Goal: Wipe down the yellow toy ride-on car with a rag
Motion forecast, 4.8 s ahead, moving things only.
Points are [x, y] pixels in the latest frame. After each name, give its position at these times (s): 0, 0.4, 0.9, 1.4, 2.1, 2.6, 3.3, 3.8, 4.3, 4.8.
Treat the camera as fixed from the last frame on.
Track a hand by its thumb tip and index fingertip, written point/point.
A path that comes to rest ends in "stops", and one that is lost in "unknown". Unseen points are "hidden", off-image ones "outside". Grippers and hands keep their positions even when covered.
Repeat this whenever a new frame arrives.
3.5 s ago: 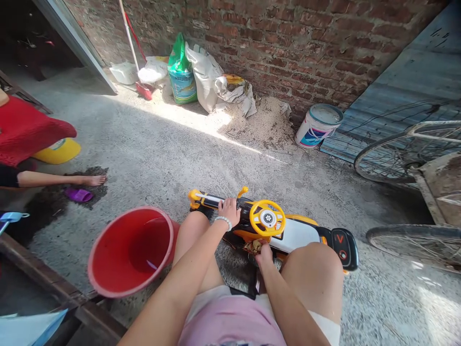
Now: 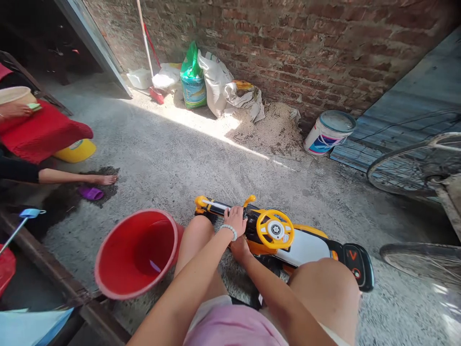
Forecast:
yellow toy ride-on excavator car: [277, 242] [277, 242] [275, 244] [274, 242] [275, 243] [271, 243] [272, 250] [270, 245] [273, 245] [268, 248]
tan rag: hidden [255, 245] [300, 225] [301, 229] [303, 236] [281, 212] [267, 225] [206, 195] [220, 213] [245, 214]
left hand: [244, 219]/[243, 211] [243, 218]/[243, 210] [243, 217]/[242, 209] [243, 217]/[243, 209] [234, 223]/[234, 207] [227, 228]/[228, 214] [220, 227]/[223, 215] [188, 219]/[191, 211] [190, 220]/[192, 216] [189, 221]/[191, 218]
right hand: [231, 244]/[225, 237] [265, 257]/[258, 244] [306, 224]/[301, 225] unknown

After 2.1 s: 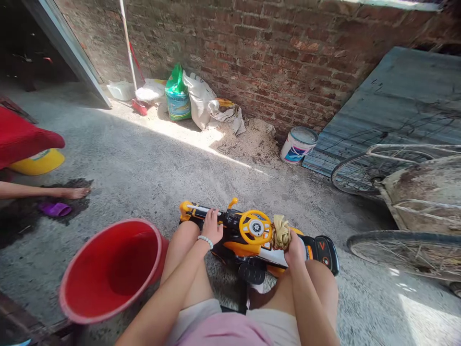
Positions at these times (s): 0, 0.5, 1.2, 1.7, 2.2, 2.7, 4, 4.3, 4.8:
tan rag: [282, 232] [262, 213] [250, 225] [192, 200] [206, 217] [229, 215] [207, 211] [219, 220] [220, 222]
left hand: [220, 226]/[219, 210] [213, 231]/[214, 218] [207, 231]/[209, 219] [174, 224]/[177, 216] [176, 226]/[177, 222] [175, 226]/[177, 224] [175, 227]/[180, 217] [191, 216]/[199, 202] [193, 212]/[198, 208]
right hand: [285, 228]/[280, 228] [262, 223]/[264, 216] [239, 232]/[239, 227] [190, 212]/[190, 204] [213, 220]/[214, 222] [236, 217]/[237, 214] [197, 224]/[194, 218] [209, 230]/[209, 221] [196, 230]/[193, 216]

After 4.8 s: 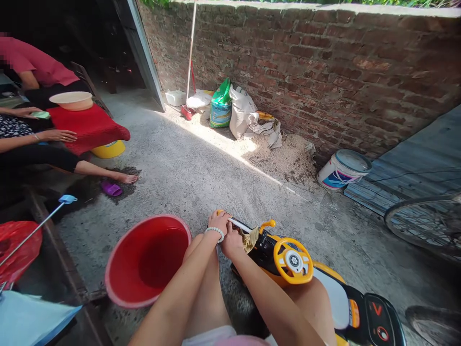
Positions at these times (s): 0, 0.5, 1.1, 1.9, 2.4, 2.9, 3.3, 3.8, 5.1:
yellow toy ride-on excavator car: [290, 270] [291, 272] [289, 280] [289, 275] [290, 274] [287, 274] [285, 273] [289, 273] hidden
tan rag: [250, 239] [259, 252] [279, 243] [253, 246] [256, 270] [301, 253] [297, 252] [254, 227] [253, 223]
left hand: [226, 222]/[230, 218] [224, 227]/[231, 216] [238, 245]/[247, 223] [236, 243]/[247, 223] [236, 242]/[247, 223] [236, 239]/[245, 223] [240, 236]/[246, 222] [238, 240]/[245, 224] unknown
right hand: [226, 241]/[223, 225] [242, 253]/[240, 237] [276, 250]/[281, 236] [256, 251]/[262, 232] [261, 268]/[258, 254] [303, 260]/[307, 249] [297, 257]/[303, 249] [257, 234]/[257, 226] [258, 231]/[255, 222]

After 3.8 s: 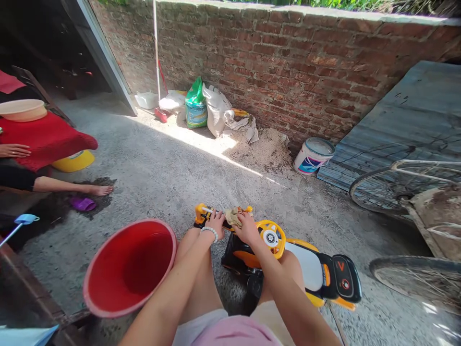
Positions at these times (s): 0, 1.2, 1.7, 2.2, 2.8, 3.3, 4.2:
yellow toy ride-on excavator car: [269, 252] hidden [272, 251] [262, 250] [258, 248] [262, 253] [250, 253]
tan rag: [233, 217] [233, 214] [236, 216] [251, 223] [197, 194] [205, 214] [193, 212]
right hand: [237, 222]/[237, 215] [239, 220]/[235, 213] [242, 223]/[238, 214] [254, 229]/[250, 221] [199, 206]/[196, 198] [215, 223]/[208, 219] [199, 218]/[197, 214]

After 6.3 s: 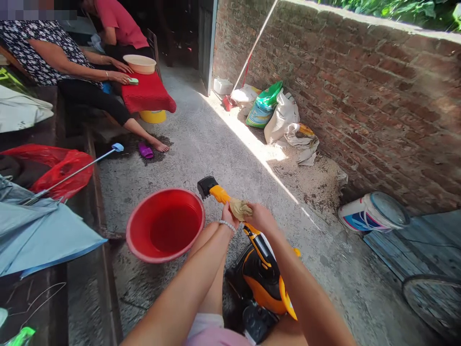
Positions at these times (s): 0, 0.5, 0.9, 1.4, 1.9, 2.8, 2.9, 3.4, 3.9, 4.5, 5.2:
yellow toy ride-on excavator car: hidden [276, 286] [274, 284] [275, 285] [277, 285] [282, 292] [281, 290] [286, 293] [284, 290] [285, 295] [278, 284]
tan rag: [240, 209] [237, 206] [234, 204] [241, 212] [282, 225] [256, 208] [262, 213] [276, 226] [266, 218] [262, 221] [251, 209]

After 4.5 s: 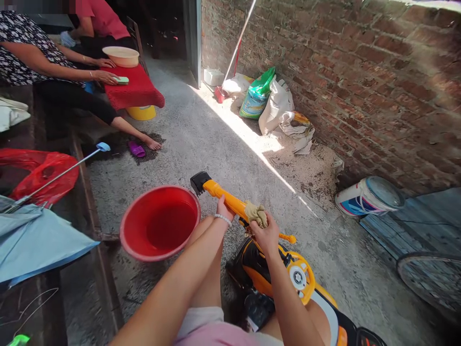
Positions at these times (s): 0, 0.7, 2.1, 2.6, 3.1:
yellow toy ride-on excavator car: [281, 284] [274, 274] hidden [271, 268] [276, 278]
tan rag: [256, 213] [244, 202] [223, 186] [220, 184] [241, 197]
right hand: [252, 221]/[255, 214] [244, 208]/[241, 201] [221, 199]/[219, 191] [220, 188]/[222, 190] [242, 203]/[239, 200]

